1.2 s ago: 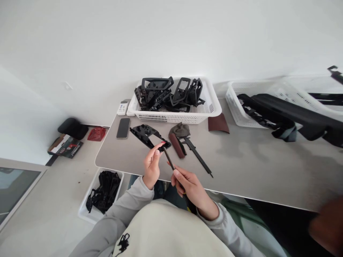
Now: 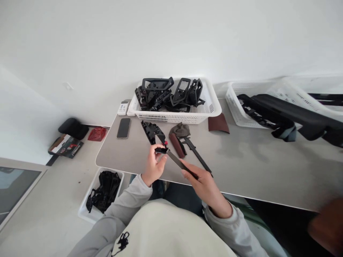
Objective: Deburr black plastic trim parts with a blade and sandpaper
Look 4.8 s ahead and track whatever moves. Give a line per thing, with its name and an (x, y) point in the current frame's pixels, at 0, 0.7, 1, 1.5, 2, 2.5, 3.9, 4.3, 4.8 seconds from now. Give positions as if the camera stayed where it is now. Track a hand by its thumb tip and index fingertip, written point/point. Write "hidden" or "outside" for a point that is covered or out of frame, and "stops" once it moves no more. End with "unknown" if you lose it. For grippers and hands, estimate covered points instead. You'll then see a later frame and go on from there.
black plastic trim frame: (154, 135) (153, 135) (161, 140) (170, 141) (167, 141) (152, 135) (155, 139) (171, 142) (182, 151)
flat metal file with black and yellow handle: (191, 173) (197, 174) (190, 167) (181, 163) (184, 170) (179, 176) (181, 179) (192, 172) (192, 176)
left hand: (167, 154)/(162, 148) (167, 155)/(162, 148) (164, 150)/(159, 147) (167, 153)/(163, 150) (164, 152)/(158, 149) (159, 150)/(155, 148) (160, 150)/(152, 148) (165, 155)/(157, 147) (174, 163)/(164, 155)
right hand: (181, 169)/(176, 160) (185, 167)/(180, 158) (185, 163)/(181, 153) (177, 155)/(171, 149) (180, 161)/(175, 147) (173, 170)/(167, 157) (175, 171)/(167, 159) (190, 163)/(186, 148) (189, 165)/(181, 153)

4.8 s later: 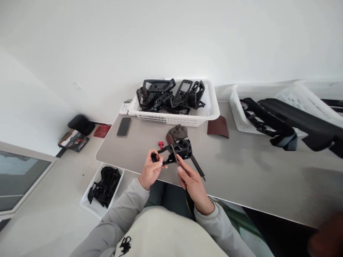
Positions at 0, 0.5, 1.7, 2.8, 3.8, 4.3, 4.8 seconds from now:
black plastic trim frame: (173, 152) (157, 147) (161, 150) (156, 142) (160, 149) (163, 150) (157, 146)
flat metal file with black and yellow handle: (181, 176) (179, 182) (171, 171) (175, 177) (180, 169) (178, 168) (176, 172)
left hand: (163, 163)/(157, 154) (159, 163)/(152, 155) (152, 158)/(148, 147) (152, 156)/(145, 146) (149, 152)/(146, 146) (151, 152)/(146, 143) (148, 151)/(141, 142)
right hand: (178, 166)/(174, 154) (171, 176)/(167, 164) (166, 164)/(167, 153) (168, 171)/(164, 161) (177, 165)/(175, 155) (175, 164)/(175, 156) unknown

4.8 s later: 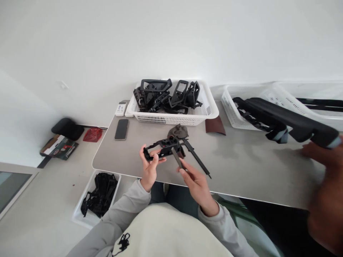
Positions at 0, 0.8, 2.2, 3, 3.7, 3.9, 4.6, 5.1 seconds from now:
black plastic trim frame: (163, 148) (162, 147) (165, 154) (151, 150) (148, 149) (148, 149) (151, 149) (155, 149)
flat metal file with black and yellow handle: (185, 173) (182, 180) (181, 173) (179, 183) (178, 183) (179, 182) (184, 175) (180, 174)
left hand: (155, 154)/(144, 144) (155, 155)/(144, 144) (169, 156)/(167, 157) (157, 152)/(161, 152) (156, 151)/(160, 149) (156, 151)/(161, 152) (163, 154)/(158, 150) (164, 155)/(161, 151)

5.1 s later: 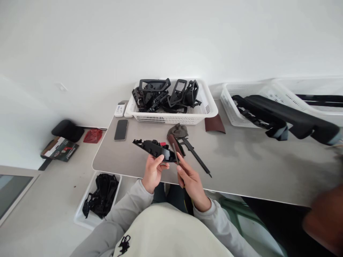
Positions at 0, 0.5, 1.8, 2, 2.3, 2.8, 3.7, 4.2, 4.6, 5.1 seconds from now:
black plastic trim frame: (155, 149) (145, 147) (153, 146) (153, 145) (153, 145) (154, 144) (159, 151) (154, 149) (147, 145) (147, 146)
flat metal file with black and yellow handle: (180, 173) (182, 180) (180, 180) (180, 179) (181, 180) (181, 181) (181, 174) (183, 178) (184, 181) (188, 180)
left hand: (164, 155)/(161, 151) (157, 153)/(158, 150) (159, 152)/(157, 148) (160, 153)/(157, 147) (160, 154)/(157, 146) (159, 152)/(153, 146) (159, 155)/(157, 155) (162, 157)/(158, 154) (155, 158)/(157, 152) (156, 157)/(157, 153)
right hand: (177, 164)/(176, 152) (174, 174)/(167, 160) (174, 174)/(168, 161) (174, 174)/(167, 160) (174, 175)/(167, 162) (175, 176)/(168, 163) (178, 168)/(174, 155) unknown

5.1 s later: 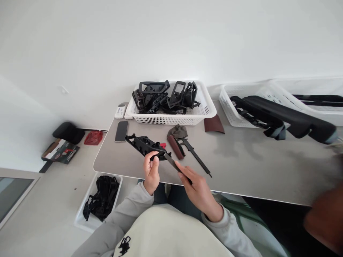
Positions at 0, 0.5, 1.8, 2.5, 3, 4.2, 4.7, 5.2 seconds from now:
black plastic trim frame: (147, 146) (153, 148) (154, 148) (149, 143) (150, 142) (175, 151) stops
flat metal file with black and yellow handle: (188, 179) (186, 173) (185, 179) (189, 181) (189, 181) (181, 173) stops
left hand: (156, 157)/(157, 153) (160, 156)/(154, 156) (162, 155)/(162, 151) (162, 155)/(163, 150) (160, 153)/(161, 149) (168, 161)/(161, 159) (171, 164)/(162, 159) (164, 157)/(159, 156)
right hand: (179, 173)/(172, 161) (182, 170)/(177, 157) (183, 170)/(173, 160) (179, 175)/(173, 163) (179, 176)/(172, 163) (178, 166)/(173, 154) (179, 166)/(174, 158) (178, 170)/(172, 159)

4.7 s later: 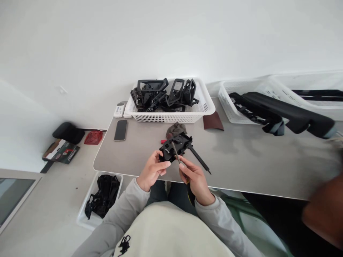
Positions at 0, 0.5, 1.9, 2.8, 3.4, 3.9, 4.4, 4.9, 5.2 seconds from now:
black plastic trim frame: (175, 147) (175, 149) (179, 151) (183, 149) (178, 149) (169, 139) (168, 139) (178, 147) (179, 149)
flat metal file with black and yellow handle: (182, 170) (181, 172) (185, 167) (184, 168) (183, 170) (187, 175) (187, 175) (193, 168) (192, 167)
left hand: (170, 162)/(161, 157) (163, 155)/(158, 154) (164, 155)/(160, 154) (167, 157)/(161, 150) (160, 152)/(158, 155) (158, 150)/(156, 153) (157, 150)/(155, 153) (157, 151)/(155, 154) (164, 156)/(155, 155)
right hand: (179, 163)/(173, 156) (177, 167)/(171, 157) (182, 163)/(177, 153) (182, 162)/(176, 155) (178, 165)/(174, 156) (179, 170)/(172, 159) (178, 170)/(171, 161) (189, 161)/(186, 150) (190, 161)/(186, 150)

